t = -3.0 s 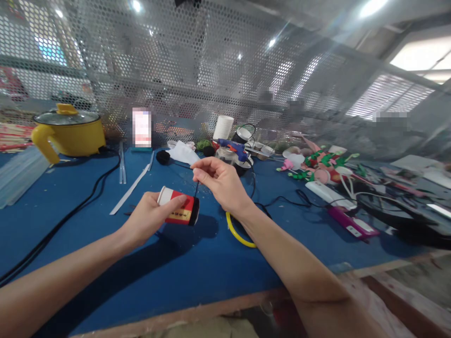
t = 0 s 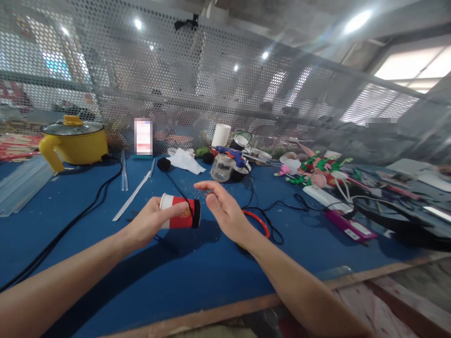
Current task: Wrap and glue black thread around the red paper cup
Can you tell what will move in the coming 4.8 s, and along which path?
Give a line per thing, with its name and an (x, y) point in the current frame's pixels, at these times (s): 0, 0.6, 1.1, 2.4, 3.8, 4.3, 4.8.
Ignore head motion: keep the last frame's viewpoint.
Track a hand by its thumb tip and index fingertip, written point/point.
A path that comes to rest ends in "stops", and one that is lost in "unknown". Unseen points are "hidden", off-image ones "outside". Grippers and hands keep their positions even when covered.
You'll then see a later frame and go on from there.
red and white paper cup: (180, 212) (179, 212) (178, 208) (169, 197) stops
blue hot glue gun: (233, 155) (233, 155) (234, 151) (216, 197) (215, 201) hidden hidden
black thread: (185, 198) (175, 199) (175, 196) (168, 189) (166, 189) stops
left hand: (190, 206)/(185, 215) (189, 206)/(179, 219) (188, 206)/(178, 219) (178, 199)/(171, 207) (177, 195)/(165, 209) (177, 192)/(164, 207) (175, 190)/(161, 204)
right hand: (206, 195)/(197, 188) (230, 155)/(226, 158) (231, 153)/(229, 154) (208, 209)/(212, 218) (208, 215)/(209, 218) unknown

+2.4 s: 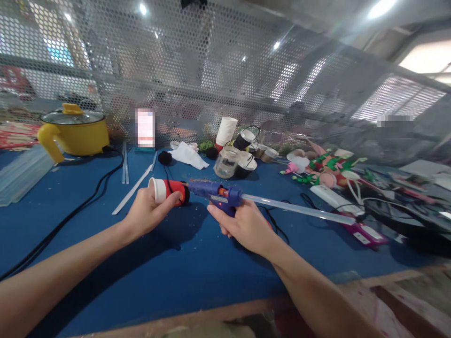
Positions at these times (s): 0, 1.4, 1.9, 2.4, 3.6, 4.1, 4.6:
left hand: (179, 195)/(172, 202) (178, 191)/(165, 205) (178, 188)/(164, 203) (176, 185)/(161, 199) (182, 199)/(176, 204) (181, 197)/(173, 209) (177, 189)/(165, 202)

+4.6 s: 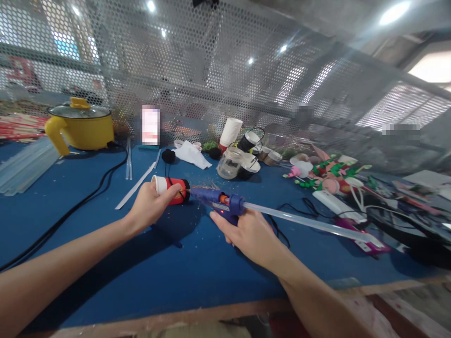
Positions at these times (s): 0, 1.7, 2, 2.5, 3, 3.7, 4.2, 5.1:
blue hot glue gun: (222, 200) hidden (220, 201) (220, 201) (227, 196) (219, 202) (240, 175) (240, 150)
left hand: (181, 186)/(168, 199) (180, 185)/(167, 199) (179, 183)/(172, 194) (178, 182)/(170, 194) (185, 201)/(178, 209) (178, 182)/(174, 192) (177, 181)/(170, 192) (181, 184)/(167, 197)

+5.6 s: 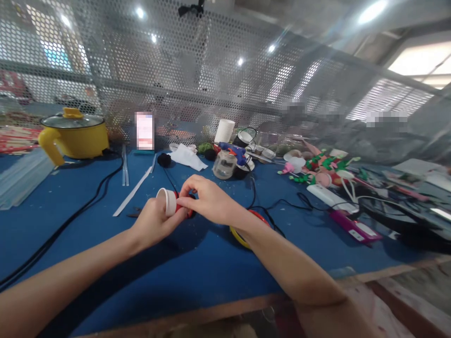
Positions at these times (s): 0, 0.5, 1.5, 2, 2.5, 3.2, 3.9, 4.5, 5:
red and white paper cup: (174, 203) (177, 204) (180, 204) (180, 204) (181, 207) (173, 204) (174, 205) (182, 214) (181, 212)
black thread: (177, 192) (194, 186) (190, 183) (190, 184) (189, 187) (187, 197) (186, 196) (180, 200) (176, 197)
left hand: (187, 209)/(182, 217) (186, 196)/(181, 204) (190, 206)/(180, 217) (189, 206)/(177, 219) (190, 212)/(175, 224) (182, 189)/(179, 197) (180, 184)/(185, 197) (191, 207)/(181, 219) (189, 206)/(175, 221)
right hand: (177, 200)/(182, 202) (193, 180)/(192, 176) (190, 186)/(189, 181) (190, 186)/(189, 183) (190, 190)/(187, 185) (186, 207)/(195, 209) (190, 208)/(199, 213) (201, 196)/(181, 196) (246, 144)/(243, 150)

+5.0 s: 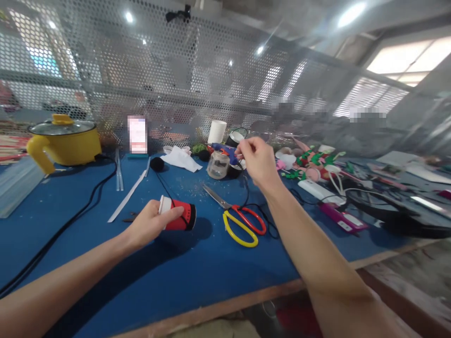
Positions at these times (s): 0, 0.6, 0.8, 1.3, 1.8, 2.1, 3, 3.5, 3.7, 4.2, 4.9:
red and white paper cup: (178, 214) (179, 216) (176, 212) (169, 200) (166, 198) stops
blue hot glue gun: (227, 151) (229, 151) (232, 139) (224, 179) (215, 194) (214, 195) (214, 195) (213, 198) stops
black thread: (172, 200) (174, 202) (171, 199) (163, 190) (162, 190) (162, 190) (163, 189) (161, 189) stops
left hand: (186, 208)/(172, 223) (187, 213)/(166, 226) (185, 208)/(164, 221) (179, 197)/(164, 211) (175, 194)/(171, 205) (174, 192)/(167, 206) (175, 197)/(165, 209) (174, 191)/(169, 204) (173, 190)/(164, 206) (170, 190)/(162, 205) (171, 190)/(157, 206)
right hand: (238, 144)/(236, 151) (227, 150)/(225, 152) (231, 146)/(230, 150) (214, 194)/(214, 197) (206, 208)/(217, 221) (206, 210)/(213, 221) (207, 209)/(218, 224) (207, 212)/(216, 228) (206, 213)/(218, 228) (206, 215)/(215, 228) (206, 214)/(214, 228)

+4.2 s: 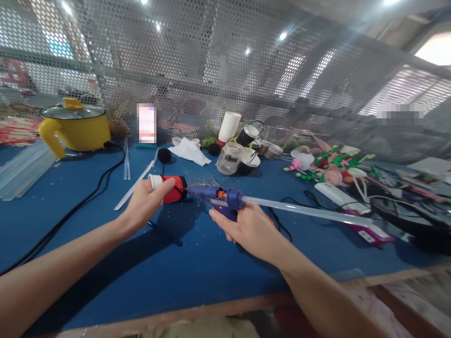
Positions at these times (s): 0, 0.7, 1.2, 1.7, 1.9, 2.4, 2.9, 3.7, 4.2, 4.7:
blue hot glue gun: (221, 197) (223, 196) (227, 191) (227, 190) (228, 191) (223, 197) (221, 199) (229, 191) (226, 194) (222, 199)
black thread: (163, 178) (164, 178) (169, 181) (172, 182) (170, 181) (165, 179) (163, 178) (172, 183) (167, 180) (164, 179)
left hand: (176, 182)/(167, 196) (177, 181)/(162, 197) (180, 190)/(175, 200) (183, 197)/(167, 212) (181, 192)/(170, 206) (177, 182)/(164, 198) (175, 180)/(164, 196) (183, 198)/(168, 212) (180, 184)/(168, 200) (176, 180)/(174, 191)
right hand: (213, 210)/(221, 225) (213, 210)/(220, 225) (214, 205)/(219, 216) (215, 204)/(221, 215) (214, 205)/(219, 215) (213, 211)/(216, 220) (213, 212)/(221, 229) (216, 204)/(221, 216) (215, 209)/(220, 220) (212, 213)/(217, 224)

